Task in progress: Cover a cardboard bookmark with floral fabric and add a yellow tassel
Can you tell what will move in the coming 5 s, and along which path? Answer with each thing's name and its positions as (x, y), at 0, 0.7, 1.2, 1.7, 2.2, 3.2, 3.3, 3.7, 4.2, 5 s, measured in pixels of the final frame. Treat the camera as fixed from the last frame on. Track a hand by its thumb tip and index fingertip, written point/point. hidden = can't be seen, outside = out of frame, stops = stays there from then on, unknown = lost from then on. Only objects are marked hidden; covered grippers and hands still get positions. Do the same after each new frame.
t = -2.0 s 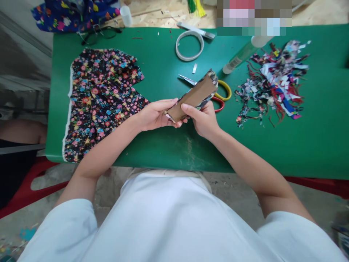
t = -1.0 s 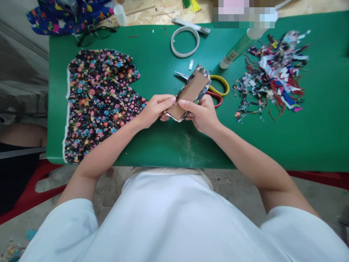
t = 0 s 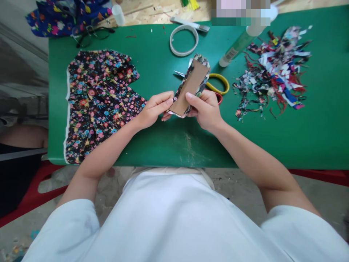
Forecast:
cardboard bookmark with floral fabric: (190, 86) (183, 96) (181, 99) (179, 102) (178, 105) (176, 111) (175, 111) (174, 116) (173, 117) (177, 118)
left hand: (178, 92)/(168, 109) (176, 99)/(169, 111) (170, 94)/(174, 105) (174, 97)/(168, 110) (167, 92)/(172, 108) (172, 94)/(167, 108) (169, 92)/(169, 106) (171, 94)/(164, 108) (171, 93)/(161, 109) (169, 92)/(162, 109)
right hand: (185, 92)/(182, 101) (178, 103)/(179, 113) (176, 107)/(175, 116) (178, 105)/(181, 119) (176, 108)/(178, 120) (176, 106)/(184, 124) (176, 107)/(183, 124) (172, 113)/(184, 128) (176, 106)/(180, 116) (175, 105)/(182, 115)

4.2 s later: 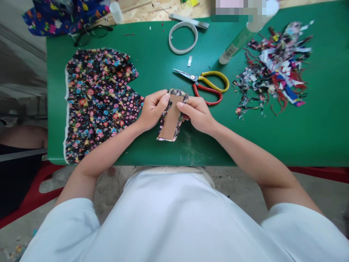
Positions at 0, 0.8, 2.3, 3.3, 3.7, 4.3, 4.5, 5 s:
cardboard bookmark with floral fabric: (173, 115) (176, 116) (180, 113) (183, 107) (185, 104) (186, 100) (187, 99) (193, 91)
left hand: (170, 90)/(160, 107) (169, 89)/(162, 107) (174, 96)/(175, 109) (178, 101)/(171, 114) (180, 101)/(171, 112) (180, 101)/(168, 110) (178, 98)/(168, 110) (181, 102)/(169, 109)
right hand: (176, 103)/(179, 115) (175, 103)/(182, 114) (181, 97)/(188, 111) (187, 92)/(187, 106) (190, 90)/(190, 104) (193, 85)/(194, 101) (196, 84)/(194, 99) (204, 78)/(198, 95)

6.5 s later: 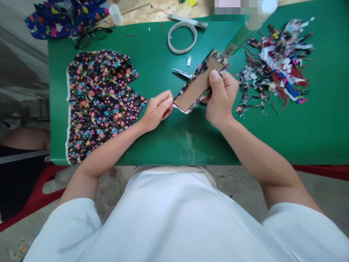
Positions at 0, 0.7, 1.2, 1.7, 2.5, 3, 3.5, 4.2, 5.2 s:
cardboard bookmark with floral fabric: (201, 82) (181, 114) (181, 109) (183, 108) (180, 107) stops
green and white glue bottle: (243, 36) (243, 36) (243, 36) (243, 36) (243, 36) (245, 32) (231, 46) (209, 66) (178, 75)
left hand: (174, 94)/(167, 109) (174, 96)/(167, 109) (178, 94)/(174, 99) (175, 95)/(172, 92) (156, 90)/(161, 91) (157, 94)/(161, 94) (157, 97)/(162, 100) (174, 116)/(174, 102) (174, 117)/(173, 105)
right hand: (219, 70)/(211, 87) (179, 103)/(184, 113) (178, 100)/(186, 108) (180, 98)/(188, 103) (183, 92)/(192, 89) (200, 53)/(211, 47) (237, 37)/(233, 39) (205, 52)/(204, 61) (182, 55)/(180, 69)

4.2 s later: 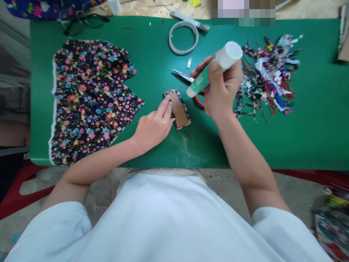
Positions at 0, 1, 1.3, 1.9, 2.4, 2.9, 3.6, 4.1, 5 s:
green and white glue bottle: (213, 71) (182, 77) (181, 78) (188, 97) (199, 120) (188, 102) (181, 85) (195, 119) (185, 94)
right hand: (208, 55)/(205, 64) (184, 55)/(181, 71) (181, 52)/(177, 73) (193, 78)/(185, 92) (209, 106)/(195, 116) (194, 84)/(185, 97) (188, 62)/(181, 84) (205, 103)/(194, 117) (196, 71)/(186, 89)

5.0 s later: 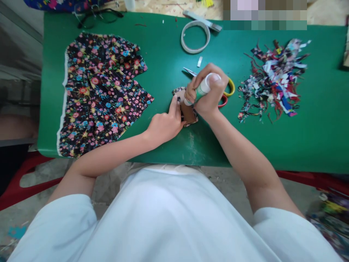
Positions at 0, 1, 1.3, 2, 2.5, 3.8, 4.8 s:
cardboard bookmark with floral fabric: (186, 107) (186, 107) (186, 107) (186, 107) (186, 107) (188, 95) (199, 97)
green and white glue bottle: (202, 89) (222, 124) (264, 83) (267, 43) (266, 46) stops
left hand: (181, 121)/(179, 102) (181, 121)/(178, 102) (182, 121)/(177, 102) (179, 113)/(176, 103) (177, 107)/(171, 91) (181, 98)/(178, 93) (193, 102)/(185, 109)
right hand: (214, 68)/(198, 86) (218, 118)/(211, 119) (278, 83)/(263, 83) (236, 53)/(255, 48) (207, 91)/(206, 93) (189, 99)/(202, 76) (197, 103)/(195, 113)

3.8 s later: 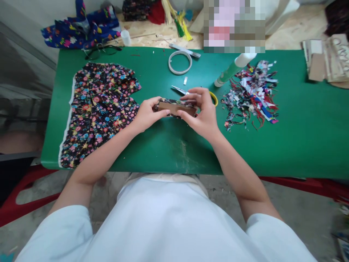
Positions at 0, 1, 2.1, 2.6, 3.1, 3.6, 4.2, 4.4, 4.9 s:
cardboard bookmark with floral fabric: (176, 108) (183, 110) (180, 110) (179, 106) (184, 102) (179, 111) (174, 117) (173, 117) (172, 120)
left hand: (170, 111)/(168, 107) (179, 114)/(173, 120) (176, 112)/(164, 122) (175, 107)/(163, 119) (176, 111)/(165, 121) (170, 99)/(165, 117) (173, 108)/(167, 119) (175, 107)/(167, 119) (165, 102)/(164, 114)
right hand: (177, 112)/(186, 93) (181, 115)/(182, 123) (174, 113)/(179, 118) (176, 107)/(181, 121) (183, 103)/(184, 117) (181, 108)/(186, 122) (174, 112)/(176, 127) (174, 112)/(176, 125) (174, 116)/(177, 129)

